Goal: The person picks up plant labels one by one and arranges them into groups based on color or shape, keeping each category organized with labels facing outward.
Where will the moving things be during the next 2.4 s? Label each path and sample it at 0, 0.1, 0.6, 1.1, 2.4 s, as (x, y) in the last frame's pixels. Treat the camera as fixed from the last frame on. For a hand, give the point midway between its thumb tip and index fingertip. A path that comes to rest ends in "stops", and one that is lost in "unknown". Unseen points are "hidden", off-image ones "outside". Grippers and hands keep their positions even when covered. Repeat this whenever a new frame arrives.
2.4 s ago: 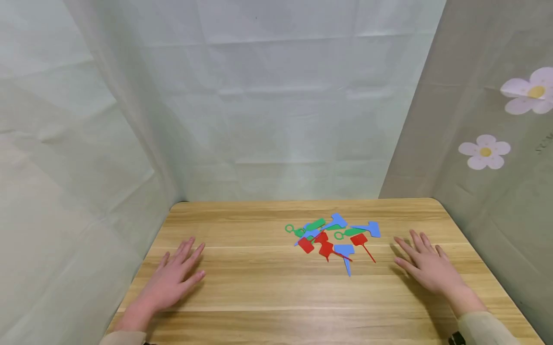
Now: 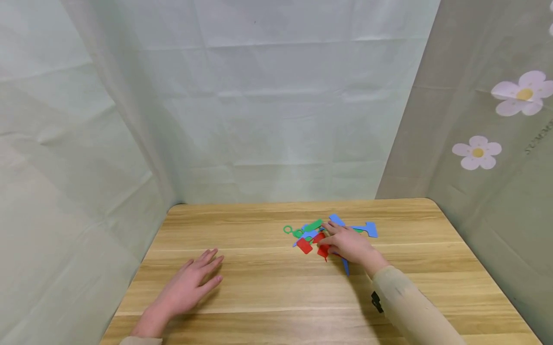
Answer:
red T-shaped plant label: (323, 250) (323, 250) (323, 251) (324, 250) (316, 242)
right hand: (315, 250) (315, 250) (314, 250) (315, 250) (303, 239)

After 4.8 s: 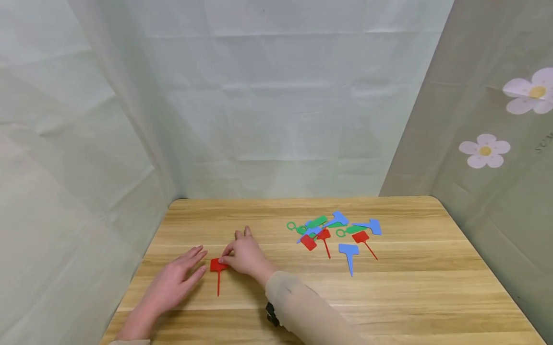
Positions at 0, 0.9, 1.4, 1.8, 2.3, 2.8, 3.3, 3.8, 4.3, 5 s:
left hand: (196, 261) (196, 262) (200, 267) (206, 277) (209, 279) stops
right hand: (211, 261) (214, 261) (222, 255) (235, 248) (251, 244) (262, 241) (280, 237) (304, 236) (324, 237) (343, 240)

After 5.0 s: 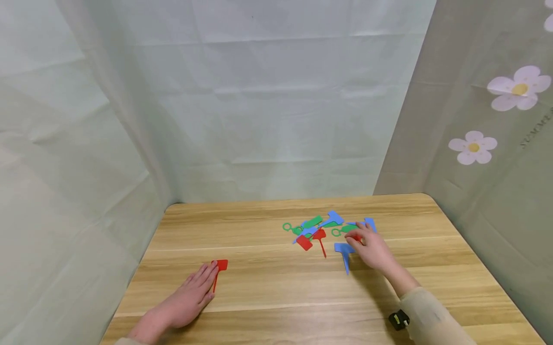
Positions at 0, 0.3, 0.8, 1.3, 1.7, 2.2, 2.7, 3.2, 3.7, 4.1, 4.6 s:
right hand: (338, 239) (338, 240) (335, 241) (324, 244) (313, 243) (299, 241) (291, 242) stops

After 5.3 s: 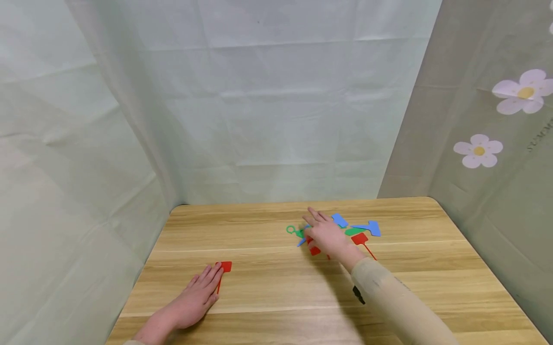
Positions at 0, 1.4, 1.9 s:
red T-shaped plant label: (314, 248) (312, 236) (306, 237)
right hand: (301, 246) (304, 233) (300, 235)

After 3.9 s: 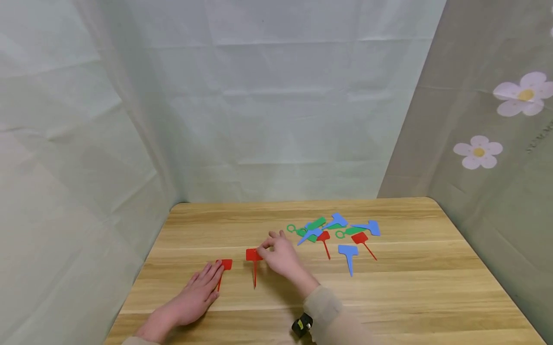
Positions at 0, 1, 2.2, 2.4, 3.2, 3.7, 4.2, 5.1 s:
red T-shaped plant label: (254, 255) (240, 263) stops
right hand: (249, 252) (235, 262) (237, 263) (237, 263) (237, 263) (238, 262) (238, 261) (243, 259)

